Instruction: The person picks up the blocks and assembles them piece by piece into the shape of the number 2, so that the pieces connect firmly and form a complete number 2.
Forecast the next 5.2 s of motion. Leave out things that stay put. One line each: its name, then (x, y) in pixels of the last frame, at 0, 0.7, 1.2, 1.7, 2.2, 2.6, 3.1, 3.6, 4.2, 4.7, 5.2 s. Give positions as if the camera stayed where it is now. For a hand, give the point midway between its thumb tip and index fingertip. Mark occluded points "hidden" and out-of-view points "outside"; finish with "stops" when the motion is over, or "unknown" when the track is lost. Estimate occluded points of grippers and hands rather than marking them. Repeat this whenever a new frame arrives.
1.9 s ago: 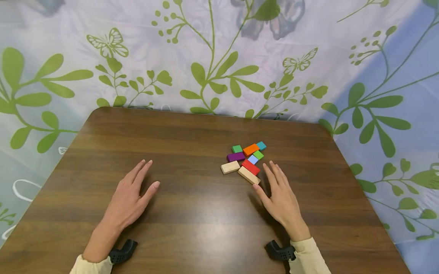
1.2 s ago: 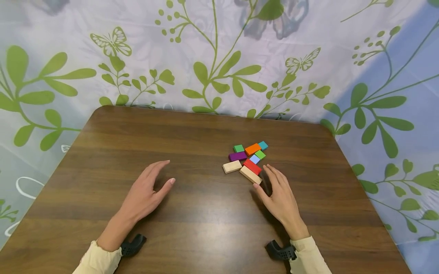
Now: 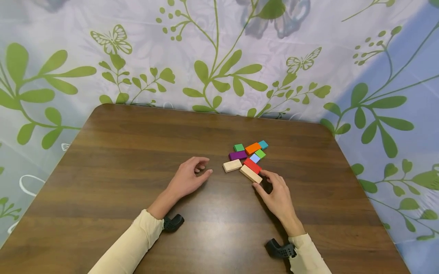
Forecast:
short plain wooden block: (232, 165) (232, 165) (232, 165) (233, 165) (232, 165) (232, 165) (232, 165) (230, 164) (226, 167) (222, 173) (219, 178)
left hand: (213, 167) (226, 166) (231, 168) (232, 167) (232, 168) (231, 168) (231, 168) (230, 168) (225, 171) (221, 176) (217, 182)

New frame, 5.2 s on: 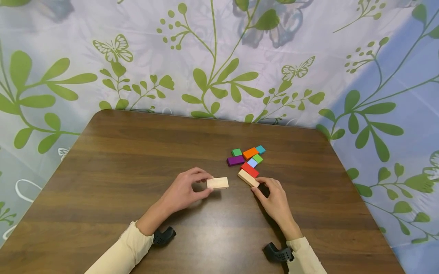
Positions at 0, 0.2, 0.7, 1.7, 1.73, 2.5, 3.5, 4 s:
short plain wooden block: (217, 183) (216, 185) (213, 194) (210, 202) stops
left hand: (216, 186) (214, 189) (211, 197) (209, 204) stops

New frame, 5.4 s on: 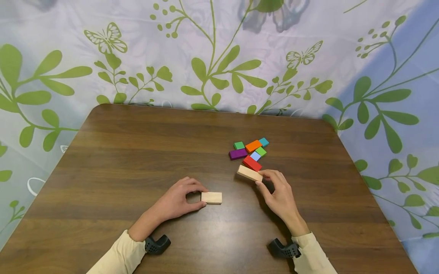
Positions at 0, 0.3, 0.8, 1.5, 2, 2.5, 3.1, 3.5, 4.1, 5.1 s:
long plain wooden block: (250, 174) (246, 178) (242, 185) (237, 195) (236, 198) stops
right hand: (261, 179) (258, 183) (254, 189) (249, 198) (248, 201) stops

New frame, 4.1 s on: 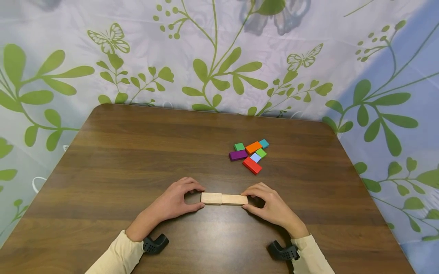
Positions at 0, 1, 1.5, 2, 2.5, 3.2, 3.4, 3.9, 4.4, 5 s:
right hand: (245, 203) (245, 203) (245, 203) (248, 196) (258, 181) (262, 171) stops

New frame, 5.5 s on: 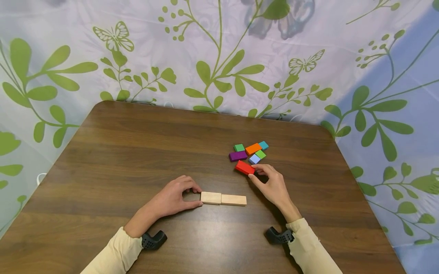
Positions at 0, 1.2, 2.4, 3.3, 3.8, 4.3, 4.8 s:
red block: (245, 168) (228, 176) (218, 183) stops
right hand: (253, 172) (237, 177) (227, 181) (224, 181) (225, 178) (234, 166) (241, 156)

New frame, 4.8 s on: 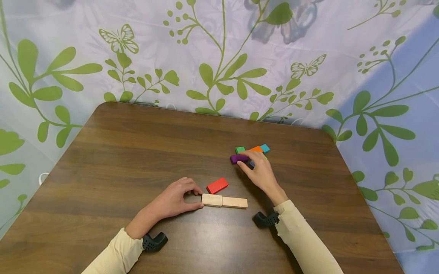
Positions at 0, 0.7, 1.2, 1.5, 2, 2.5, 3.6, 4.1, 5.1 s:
purple block: (239, 158) (239, 158) (239, 159) (238, 158) (238, 159) (238, 159) (236, 160) (235, 162) (236, 168)
right hand: (242, 159) (245, 159) (245, 159) (245, 160) (245, 160) (245, 159) (244, 160) (244, 162) (244, 169)

